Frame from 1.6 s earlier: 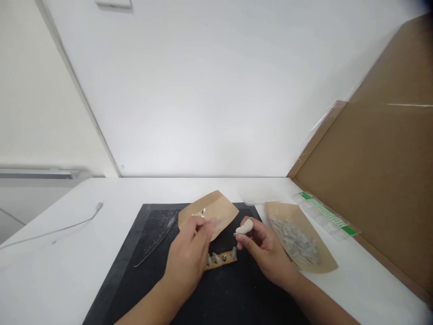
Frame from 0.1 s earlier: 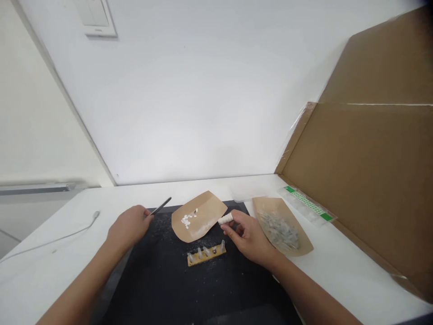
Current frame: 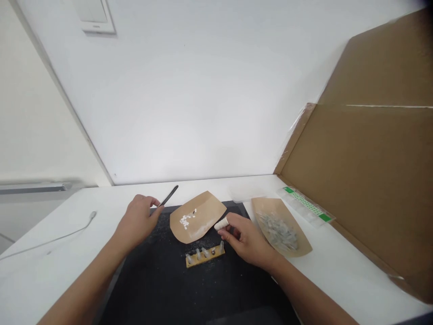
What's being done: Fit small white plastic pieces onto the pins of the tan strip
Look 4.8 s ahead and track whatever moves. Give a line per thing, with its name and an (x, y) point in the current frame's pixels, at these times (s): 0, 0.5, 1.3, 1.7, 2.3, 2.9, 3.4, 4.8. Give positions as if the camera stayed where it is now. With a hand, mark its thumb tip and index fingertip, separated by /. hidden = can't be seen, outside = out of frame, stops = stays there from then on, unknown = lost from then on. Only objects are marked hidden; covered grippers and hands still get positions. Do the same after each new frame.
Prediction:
black nail file: (161, 206) (182, 214) (189, 220) (188, 219) (184, 219) (185, 220) (185, 217) (184, 215)
small translucent white plastic nail tip: (216, 230) (208, 226) (198, 213) (197, 213) (192, 217) (192, 218) (193, 212) (193, 211)
left hand: (161, 205)/(157, 207) (186, 217)/(191, 213) (192, 222)/(194, 237) (193, 222)/(199, 229) (186, 221)/(187, 236) (187, 221)/(184, 237) (186, 221)/(186, 234) (184, 220)/(185, 234)
right hand: (222, 229)/(227, 235) (213, 224)/(214, 234) (204, 212)/(207, 222) (205, 211)/(207, 221) (200, 213)/(202, 226) stops

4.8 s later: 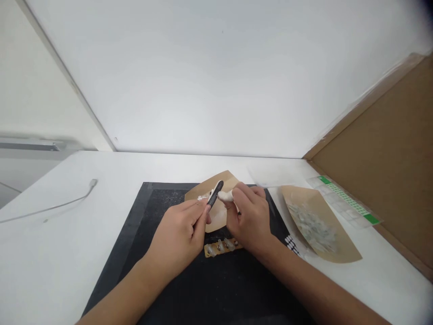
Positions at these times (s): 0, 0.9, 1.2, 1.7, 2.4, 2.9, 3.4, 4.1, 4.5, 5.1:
black nail file: (209, 204) (208, 207) (209, 205) (212, 203) (203, 199) (204, 199) (205, 200) (210, 203) (219, 210) (217, 210)
small translucent white plastic nail tip: (219, 199) (213, 205) (214, 206) (223, 200) (228, 202) (221, 209) (222, 215) (227, 208) (225, 209) (228, 207)
left hand: (208, 209)/(207, 225) (210, 209)/(209, 227) (209, 208)/(209, 226) (212, 207)/(220, 212) (208, 203)/(210, 190) (216, 211)/(220, 210) (215, 211)/(218, 214) (210, 210)/(211, 186) (221, 214)/(232, 218) (218, 215)/(222, 200)
right hand: (227, 199)/(231, 216) (226, 200)/(231, 215) (226, 201)/(231, 217) (226, 199)/(229, 205) (227, 202)/(231, 204) (222, 210)/(228, 214) (223, 221)/(224, 217) (230, 207)/(229, 211) (233, 206)/(234, 216) (238, 207)/(234, 213)

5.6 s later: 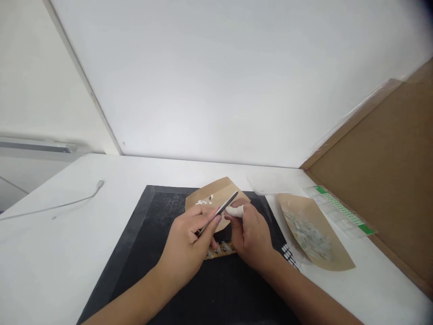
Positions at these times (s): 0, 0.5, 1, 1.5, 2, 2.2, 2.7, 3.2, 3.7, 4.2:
black nail file: (217, 214) (216, 214) (214, 213) (214, 210) (213, 209) (214, 211) (215, 212) (214, 211) (181, 196) (167, 202)
small translucent white plastic nail tip: (225, 213) (227, 208) (223, 208) (222, 205) (224, 203) (221, 208) (226, 204) (224, 206) (230, 201) (230, 212)
left hand: (219, 217)/(223, 238) (216, 218)/(218, 246) (215, 215)/(218, 237) (215, 213)/(218, 235) (215, 213)/(216, 239) (216, 214)/(222, 229) (216, 216)/(226, 216) (213, 217)/(224, 214) (185, 196)/(184, 184) (171, 198)/(171, 203)
right hand: (233, 211)/(230, 218) (232, 208)/(232, 214) (229, 207)/(227, 214) (225, 207)/(225, 218) (226, 205)/(227, 216) (226, 207)/(228, 218) (230, 203)/(231, 209) (229, 207)/(226, 217) (233, 202)/(235, 203) (236, 214)/(242, 219)

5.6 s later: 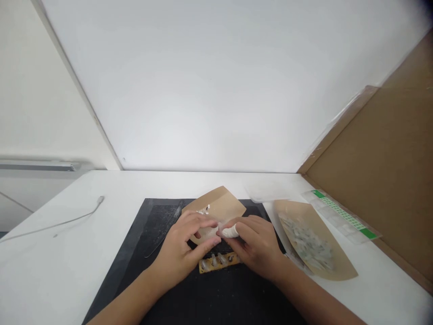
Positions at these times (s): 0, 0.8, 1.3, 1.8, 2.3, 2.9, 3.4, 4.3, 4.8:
left hand: (218, 239)/(221, 226) (216, 238)/(222, 228) (211, 233)/(216, 229) (210, 234)/(217, 231) (208, 235)/(216, 232) (209, 235)/(216, 232) (209, 237)/(217, 234) stops
right hand: (224, 234)/(228, 237) (224, 236)/(229, 241) (241, 210)/(246, 214) (253, 246)/(242, 236) (234, 268)/(236, 254) (233, 263)/(235, 257) (235, 260)/(234, 257) (239, 259)/(233, 257) (240, 258)/(234, 258)

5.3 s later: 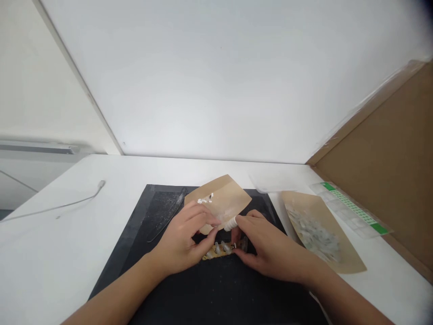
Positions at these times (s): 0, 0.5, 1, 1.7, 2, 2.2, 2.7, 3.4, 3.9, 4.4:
small translucent white plastic nail tip: (221, 224) (222, 224) (223, 224) (227, 233) (227, 235) (227, 235) (227, 236) (228, 240) (228, 238) (237, 238)
left hand: (214, 229)/(222, 225) (215, 229)/(223, 226) (216, 231)/(224, 227) (228, 234)/(224, 229) (226, 234)/(225, 230) (226, 234)/(224, 231) (227, 236)/(227, 232) (227, 238)/(228, 238) (229, 238)/(225, 239) (213, 223)/(222, 227)
right hand: (242, 249)/(239, 246) (243, 246)/(238, 245) (243, 250)/(238, 246) (233, 245)/(235, 226) (233, 241)/(235, 216) (232, 242)/(234, 223) (230, 241)/(234, 233) (230, 247)/(236, 217) (230, 252)/(233, 227) (241, 251)/(242, 231)

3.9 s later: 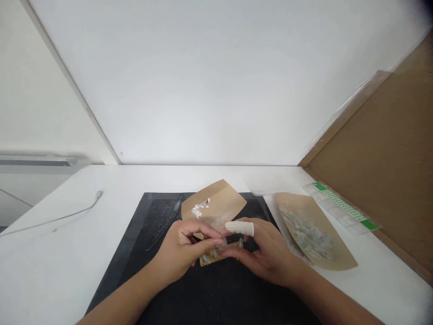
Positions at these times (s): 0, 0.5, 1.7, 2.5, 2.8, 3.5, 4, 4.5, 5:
small translucent white plastic nail tip: (224, 241) (232, 240) (232, 247) (231, 247) (231, 247) (231, 247) (231, 248) (231, 249) hidden
left hand: (224, 240)/(221, 242) (209, 227)/(218, 231) (214, 243)/(221, 245) (215, 245)/(221, 247) (218, 247)/(224, 247) (217, 246)/(221, 246) (217, 245)/(222, 246) (226, 258)/(230, 256) (237, 266)/(241, 249)
right hand: (226, 255)/(227, 229) (236, 252)/(237, 233) (237, 260)/(234, 242) (237, 261)/(235, 242) (236, 261)/(235, 243) (236, 261)/(238, 242) (236, 262)/(236, 240) (237, 262)/(236, 241) (241, 220)/(239, 205)

